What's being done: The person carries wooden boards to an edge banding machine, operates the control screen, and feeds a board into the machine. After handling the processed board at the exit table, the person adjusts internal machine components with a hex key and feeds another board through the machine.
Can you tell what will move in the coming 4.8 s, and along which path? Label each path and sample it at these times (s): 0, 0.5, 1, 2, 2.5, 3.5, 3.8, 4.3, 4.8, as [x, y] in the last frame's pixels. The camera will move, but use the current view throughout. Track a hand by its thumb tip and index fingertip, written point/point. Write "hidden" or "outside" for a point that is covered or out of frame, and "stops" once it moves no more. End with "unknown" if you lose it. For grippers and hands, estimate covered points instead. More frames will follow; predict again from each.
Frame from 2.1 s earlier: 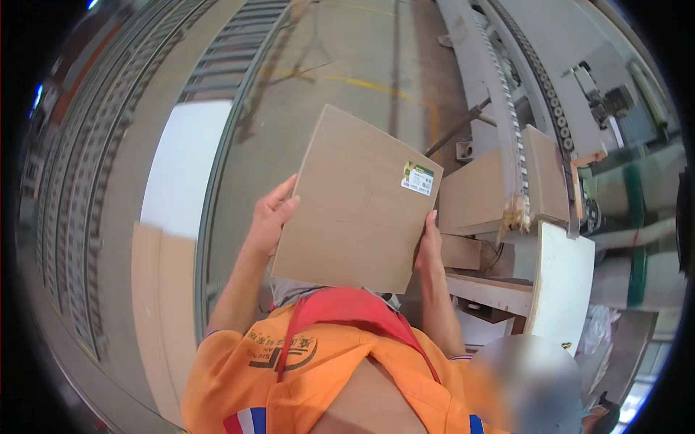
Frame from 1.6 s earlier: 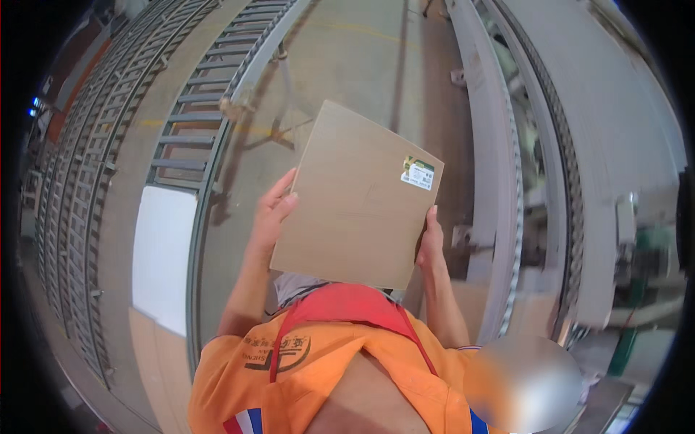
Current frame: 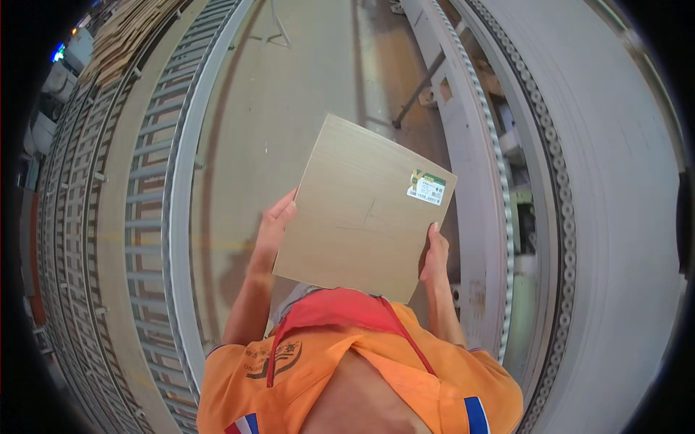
square wooden board with label: [363, 213] [323, 30] outside outside outside outside outside outside outside
left hand: [290, 201]/[300, 188] [276, 39]/[281, 41] outside outside outside outside outside outside outside
right hand: [435, 220]/[417, 219] [371, 24]/[363, 32] outside outside outside outside outside outside outside

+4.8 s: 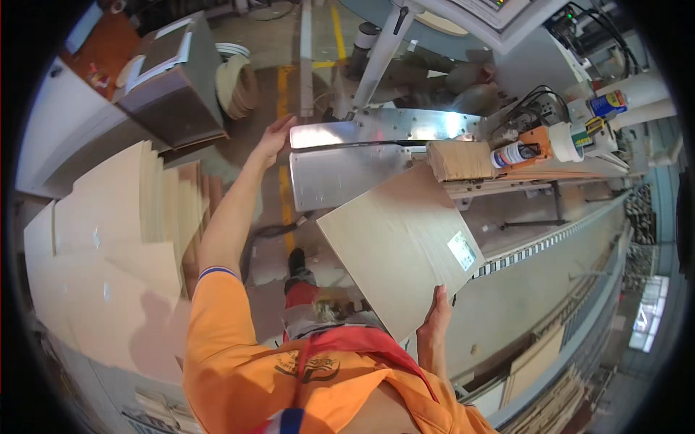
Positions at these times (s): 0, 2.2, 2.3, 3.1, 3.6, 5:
square wooden board with label: [402, 245] [376, 201] [372, 199] [372, 196] [374, 192] [406, 191]
left hand: [294, 121]/[294, 118] [345, 105]/[344, 118] [342, 110]/[340, 122] [342, 111]/[340, 108] [344, 112]/[342, 117] [335, 115]/[339, 113]
right hand: [447, 287]/[437, 281] [412, 273]/[399, 266] [410, 270]/[398, 264] [409, 267]/[396, 260] [407, 259]/[402, 256] [435, 251]/[437, 248]

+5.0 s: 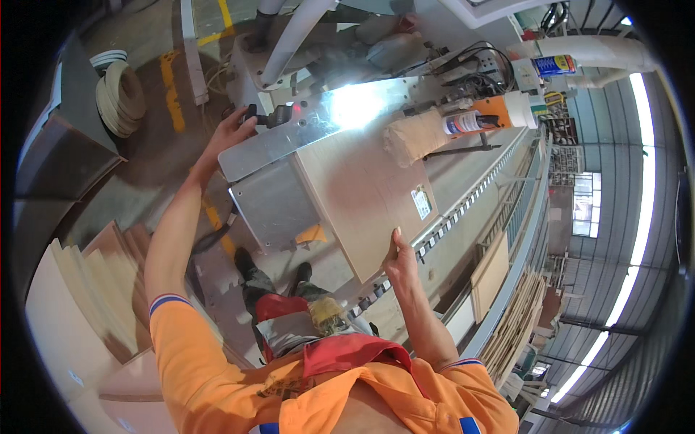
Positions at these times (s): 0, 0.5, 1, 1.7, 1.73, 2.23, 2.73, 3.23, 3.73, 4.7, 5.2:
square wooden board with label: [367, 195] [374, 191] [389, 181] [436, 162] [437, 161] [474, 96] stops
left hand: [257, 122]/[257, 114] [256, 125]/[248, 110] [255, 131]/[250, 109] [230, 275]/[223, 262] [241, 285]/[234, 271] [337, 299]/[333, 293] [373, 312]/[370, 298] [368, 309]/[358, 292] [368, 304]/[350, 292] [475, 251]/[480, 239] [504, 228]/[504, 224]
right hand: [396, 233]/[395, 227] [401, 226]/[402, 220] [415, 213]/[414, 208] [444, 174]/[442, 173] [445, 172]/[443, 171] [410, 232]/[412, 234] [410, 230]/[411, 238] [407, 231]/[409, 237] [403, 248]/[406, 246] [418, 301]/[413, 304] [424, 288]/[421, 288]

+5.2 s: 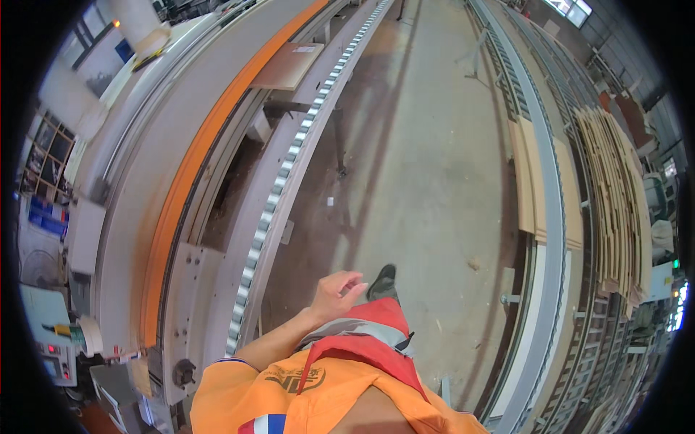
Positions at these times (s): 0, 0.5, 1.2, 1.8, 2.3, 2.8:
left hand: [363, 288]/[361, 279] [430, 163]/[426, 160] [457, 65]/[453, 66] [393, 75]/[393, 77] [415, 38]/[416, 39] [416, 25]/[416, 28]
right hand: [409, 355]/[408, 356] [457, 230]/[453, 235] [478, 164]/[476, 169] [472, 72]/[470, 76] [473, 67]/[471, 69] [465, 44]/[464, 46]

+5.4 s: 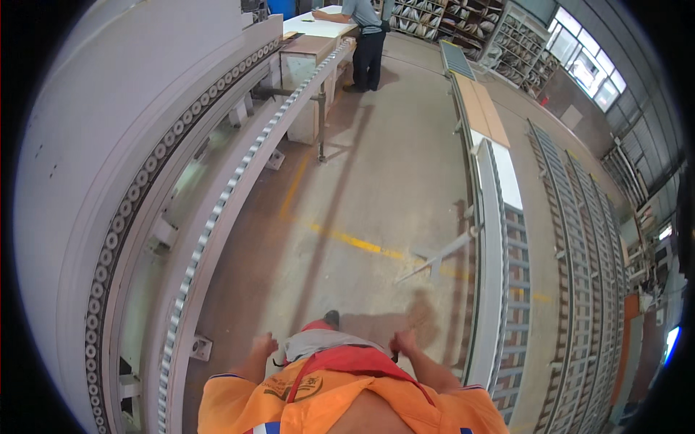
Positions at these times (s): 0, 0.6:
left hand: [272, 333]/[274, 337] [313, 218]/[314, 224]
right hand: [394, 343]/[396, 341] [413, 252]/[416, 254]

